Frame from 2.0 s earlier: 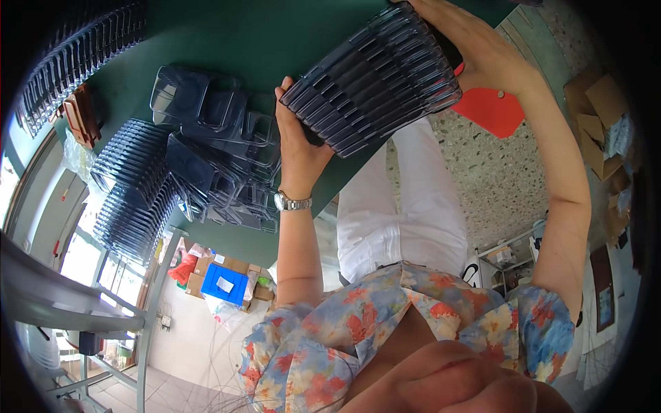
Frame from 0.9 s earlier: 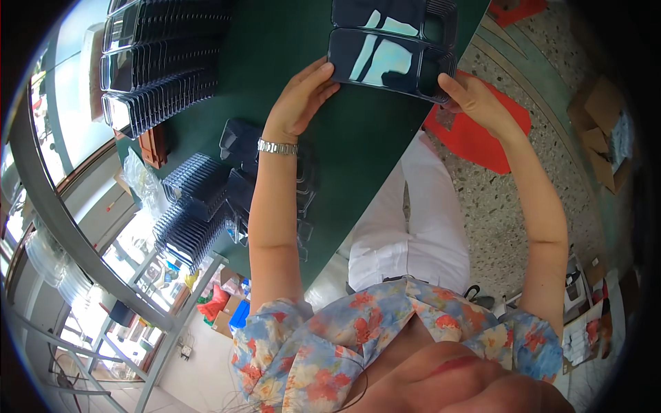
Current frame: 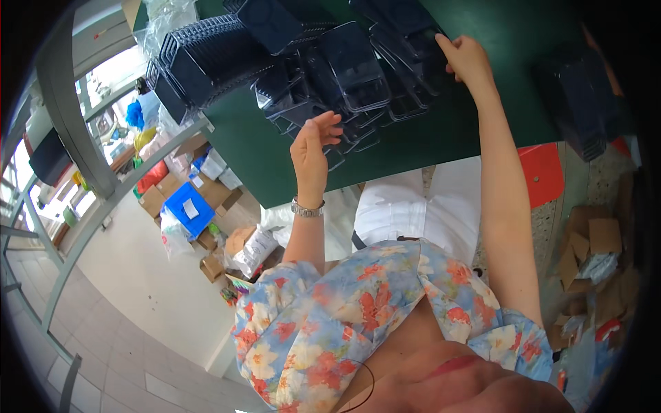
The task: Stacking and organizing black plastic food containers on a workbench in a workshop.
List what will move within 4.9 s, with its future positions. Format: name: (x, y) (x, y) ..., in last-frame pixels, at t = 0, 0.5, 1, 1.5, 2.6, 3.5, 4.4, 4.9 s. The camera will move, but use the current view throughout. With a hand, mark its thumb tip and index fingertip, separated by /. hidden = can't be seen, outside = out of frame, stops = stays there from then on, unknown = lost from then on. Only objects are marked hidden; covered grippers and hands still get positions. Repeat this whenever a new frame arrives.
stack of dark clear-edged phone cases: (401, 23) (462, 64) (466, 74) (401, 81) (433, 64) (407, 60) (435, 56) (467, 52)
left hand: (308, 123)/(331, 116) (437, 5)/(423, 5) (455, 36)/(467, 25) (395, 35)/(417, 31) (417, 7)/(407, 16) (405, 15)/(395, 16) (440, 8)/(428, 20) (460, 18)/(464, 6)
right hand: (437, 42)/(448, 52) (483, 91)/(488, 99) (464, 98)/(471, 94) (395, 100)/(398, 96) (455, 95)/(458, 70) (426, 93)/(430, 69) (452, 82)/(464, 74) (483, 71)/(484, 67)

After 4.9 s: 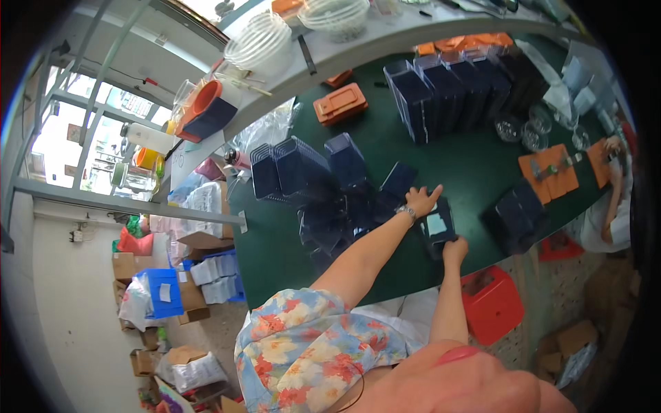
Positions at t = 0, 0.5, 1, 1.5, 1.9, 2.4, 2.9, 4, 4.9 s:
stack of dark clear-edged phone cases: (438, 227) (441, 223) (442, 228) (433, 228) (436, 239) (430, 247) (425, 260) (521, 208) (521, 205)
left hand: (436, 198)/(440, 187) (438, 188)/(420, 200) (432, 197)/(417, 202) (405, 206)/(411, 203) (391, 238)/(392, 219) (383, 253)/(393, 221) (396, 297)/(379, 241) (487, 165)/(486, 179) (483, 152)/(495, 176)
right hand: (450, 240)/(450, 237) (458, 235)/(460, 230) (458, 237)/(458, 232) (466, 228)/(463, 223) (455, 264)/(476, 227) (437, 297)/(468, 230) (435, 298)/(458, 235) (549, 206)/(523, 222) (554, 210)/(520, 210)

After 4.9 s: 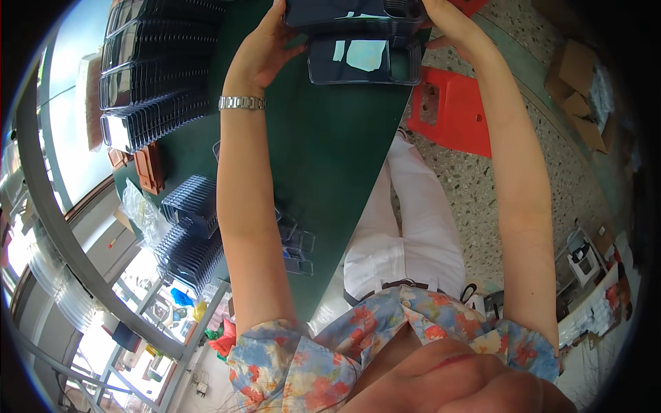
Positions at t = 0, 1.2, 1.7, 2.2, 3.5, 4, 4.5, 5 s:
stack of dark clear-edged phone cases: (353, 10) (359, 5) (357, 3) (253, 34) stops
stack of dark clear-edged phone cases: hidden hidden hidden hidden (256, 196) (285, 210) (283, 184) (278, 190)
left hand: (262, 2)/(309, 1) outside outside (331, 29)/(307, 22) (230, 215)/(250, 217) (248, 209)/(258, 204) (243, 175)/(251, 165) (225, 197)/(242, 173)
right hand: outside outside outside (491, 4)/(467, 4) (268, 183)/(264, 166) (305, 210)/(312, 207) (301, 189)/(309, 184) (306, 186)/(308, 176)

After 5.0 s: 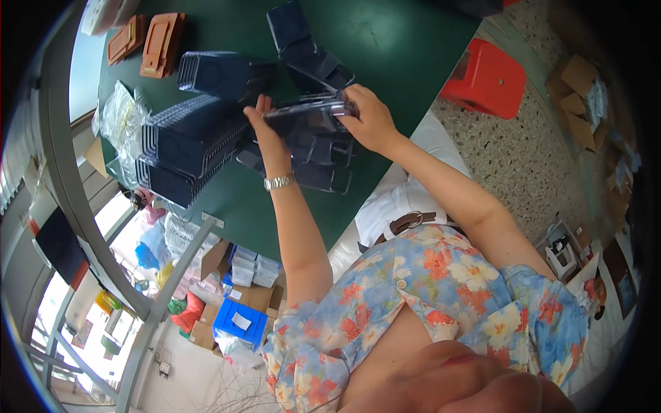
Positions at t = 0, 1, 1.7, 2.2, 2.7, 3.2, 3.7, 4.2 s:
stack of dark clear-edged phone cases: (308, 114) (379, 116) (376, 89) (381, 89) (383, 85) (390, 95) (377, 135) (333, 39)
small bunch of dark phone cases: (292, 33) (211, 82) (220, 91) (229, 78) (253, 49) (335, 38) stops
left hand: (244, 112)/(262, 97) (216, 105)/(210, 101) (232, 99)/(225, 102) (236, 79)/(227, 81) (272, 45)/(264, 47) (306, 52)/(318, 53) (325, 128)/(347, 125) (284, 15)/(295, 35)
right hand: (344, 112)/(349, 102) (400, 128)/(409, 112) (392, 100)/(402, 86) (396, 101)/(408, 90) (396, 100)/(412, 88) (420, 112)/(427, 88) (404, 121)/(396, 101) (365, 11)/(366, 27)

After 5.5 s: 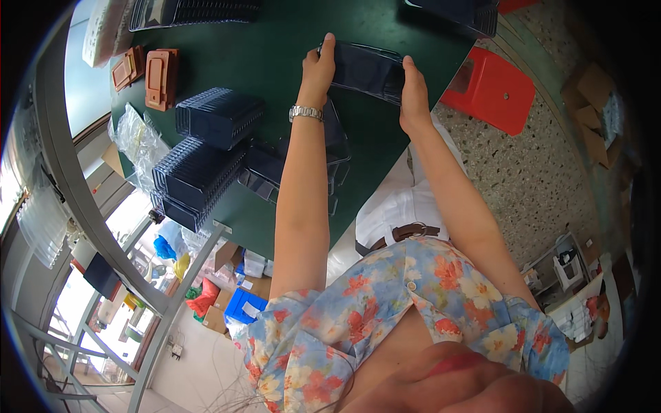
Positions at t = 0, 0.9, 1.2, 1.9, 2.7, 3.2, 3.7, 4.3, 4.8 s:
stack of dark clear-edged phone cases: (367, 72) (368, 86) (369, 82) (379, 94) (360, 70) (350, 70) (349, 69) (357, 80) (384, 3)
left hand: (330, 37)/(323, 54) (342, 113)/(298, 76) (365, 119)/(299, 78) (342, 125)/(321, 77) (315, 87)/(300, 44) (322, 93)/(310, 56) (316, 91)/(292, 53) (318, 104)/(305, 59) (336, 5)/outside
right hand: (412, 58)/(406, 64) (395, 114)/(389, 31) (394, 96)/(377, 24) (410, 122)/(412, 52) (405, 72)/(383, 28) (389, 75)/(382, 32) (399, 70)/(381, 33) (410, 99)/(401, 48) (465, 12)/(448, 10)

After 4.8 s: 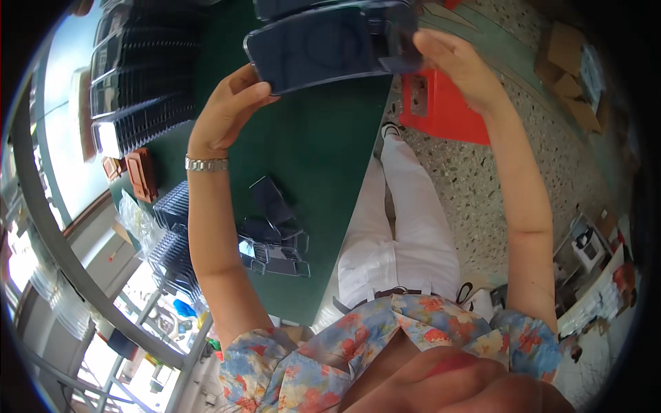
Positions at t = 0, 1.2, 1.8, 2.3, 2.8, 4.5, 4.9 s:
stack of dark clear-edged phone cases: (333, 46) (339, 46) (355, 22) outside stops
dark clear-edged phone case: (272, 201) (272, 201) (272, 201) (272, 201) (272, 201) (315, 115) (263, 152)
left hand: (265, 85)/(276, 66) (233, 60)/(266, 55) (256, 44)/(282, 43) (265, 122)/(282, 117) (244, 270)/(244, 265) (227, 239)/(229, 234) (211, 239)/(211, 234)
right hand: (415, 41)/(398, 40) (408, 31)/(393, 41) (419, 14)/(397, 29) (431, 64)/(409, 71) (306, 239)/(310, 240) (360, 98)/(364, 90) (282, 241)/(285, 232)

